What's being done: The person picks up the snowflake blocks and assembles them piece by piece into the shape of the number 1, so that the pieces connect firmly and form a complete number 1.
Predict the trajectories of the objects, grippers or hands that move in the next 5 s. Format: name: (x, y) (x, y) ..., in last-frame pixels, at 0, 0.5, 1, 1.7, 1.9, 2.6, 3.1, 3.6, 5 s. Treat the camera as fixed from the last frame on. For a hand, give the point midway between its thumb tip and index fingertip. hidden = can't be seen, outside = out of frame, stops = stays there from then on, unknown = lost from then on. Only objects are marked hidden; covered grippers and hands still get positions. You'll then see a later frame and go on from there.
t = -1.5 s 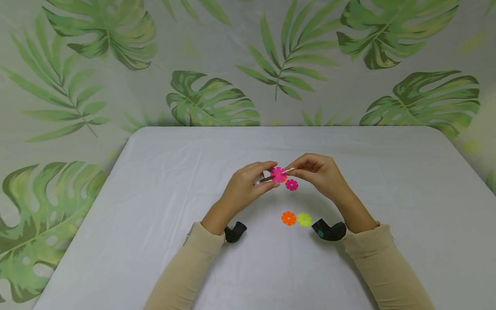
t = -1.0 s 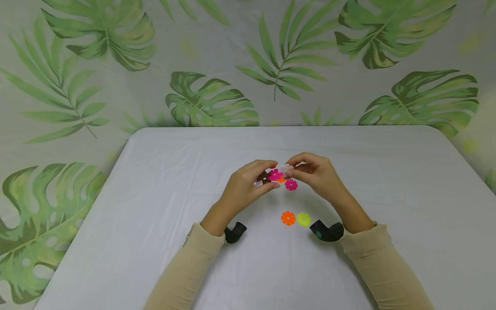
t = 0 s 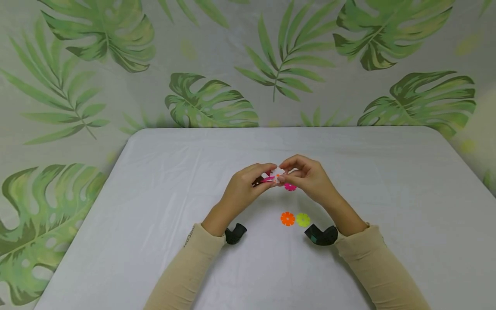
neon yellow snowflake block: (303, 220) (303, 220) (303, 220) (303, 220) (303, 220) (302, 220) (306, 218) (306, 210) (295, 170)
right hand: (283, 174) (285, 172) (296, 173) (306, 194) (307, 202) (304, 216) (305, 218) (305, 208) (299, 170)

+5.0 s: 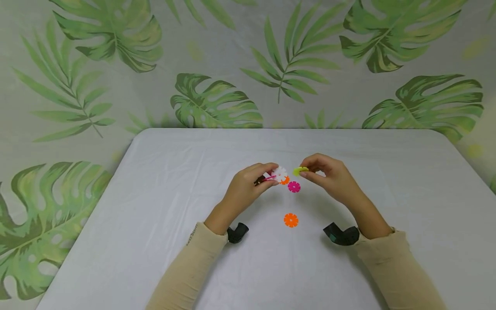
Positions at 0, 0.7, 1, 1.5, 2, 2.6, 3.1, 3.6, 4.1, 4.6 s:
white snowflake block: (280, 174) (281, 176) (281, 177) (283, 178) (284, 179) (282, 177) (279, 179) (275, 181) (272, 181) (269, 178)
neon yellow snowflake block: (301, 171) (294, 172) (294, 173) (294, 176) (294, 177) (293, 174) (289, 174) (285, 177) (282, 177) (280, 175)
right hand: (303, 171) (298, 174) (299, 175) (300, 177) (300, 178) (298, 176) (295, 176) (291, 176) (289, 174) (299, 171)

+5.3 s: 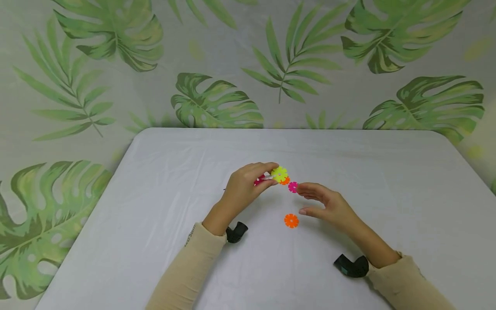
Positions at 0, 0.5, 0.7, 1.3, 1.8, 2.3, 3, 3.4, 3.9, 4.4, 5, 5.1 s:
orange snowflake block: (291, 221) (291, 221) (291, 221) (295, 215) (300, 203) (307, 181) (300, 168) (295, 172) stops
right hand: (301, 200) (294, 215) (293, 216) (295, 217) (300, 202) (308, 181) (303, 170) (299, 174) stops

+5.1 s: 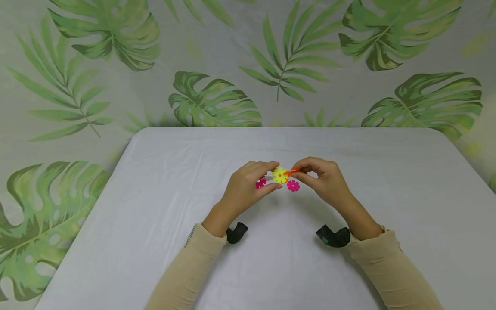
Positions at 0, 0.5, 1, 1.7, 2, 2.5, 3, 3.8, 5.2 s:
neon yellow snowflake block: (280, 175) (277, 176) (272, 179) (268, 178) (265, 176) (263, 173) (262, 173) (262, 173) (265, 176)
orange snowflake block: (291, 171) (287, 172) (283, 175) (279, 174) (276, 172) stops
pink snowflake block: (293, 185) (293, 185) (293, 185) (293, 185) (293, 185) (293, 185) (293, 185) (297, 182) (301, 167)
left hand: (283, 176) (283, 176) (284, 177) (280, 176) (278, 173) stops

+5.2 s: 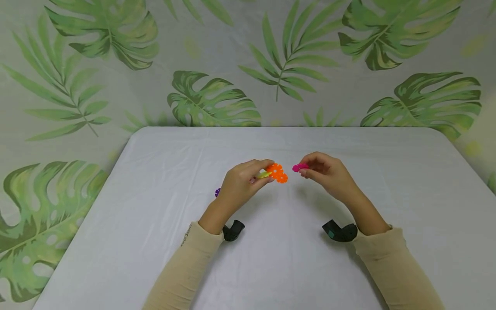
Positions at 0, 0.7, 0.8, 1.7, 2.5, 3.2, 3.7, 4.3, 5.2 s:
chain of linked snowflake blocks: (258, 177) (261, 181) (261, 181) (264, 182) (261, 182) (260, 183) (259, 185) (257, 183) (246, 176)
neon yellow snowflake block: (264, 176) (268, 178) (268, 178) (271, 180) (266, 181) (266, 181) (262, 184) (259, 183) (247, 175)
orange snowflake block: (275, 171) (279, 174) (280, 175) (281, 177) (280, 176) (276, 177) (273, 180) (269, 179) (256, 170)
pink snowflake block: (300, 167) (295, 171) (295, 172) (292, 176) (290, 175) (287, 173) (283, 176) (281, 176) (268, 165)
right hand: (303, 170) (298, 174) (298, 175) (297, 178) (295, 177) (291, 177) (290, 178) (290, 175) (293, 170)

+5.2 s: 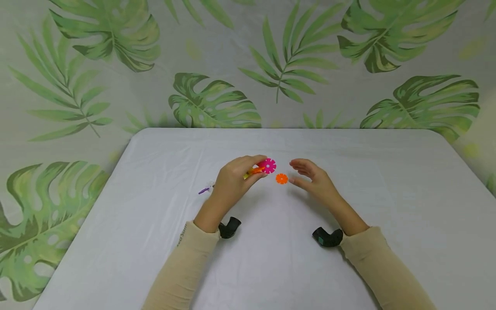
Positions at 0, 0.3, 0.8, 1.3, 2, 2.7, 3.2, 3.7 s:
orange snowflake block: (281, 179) (281, 179) (281, 179) (282, 178) (285, 178) (290, 168) (289, 164) (287, 164)

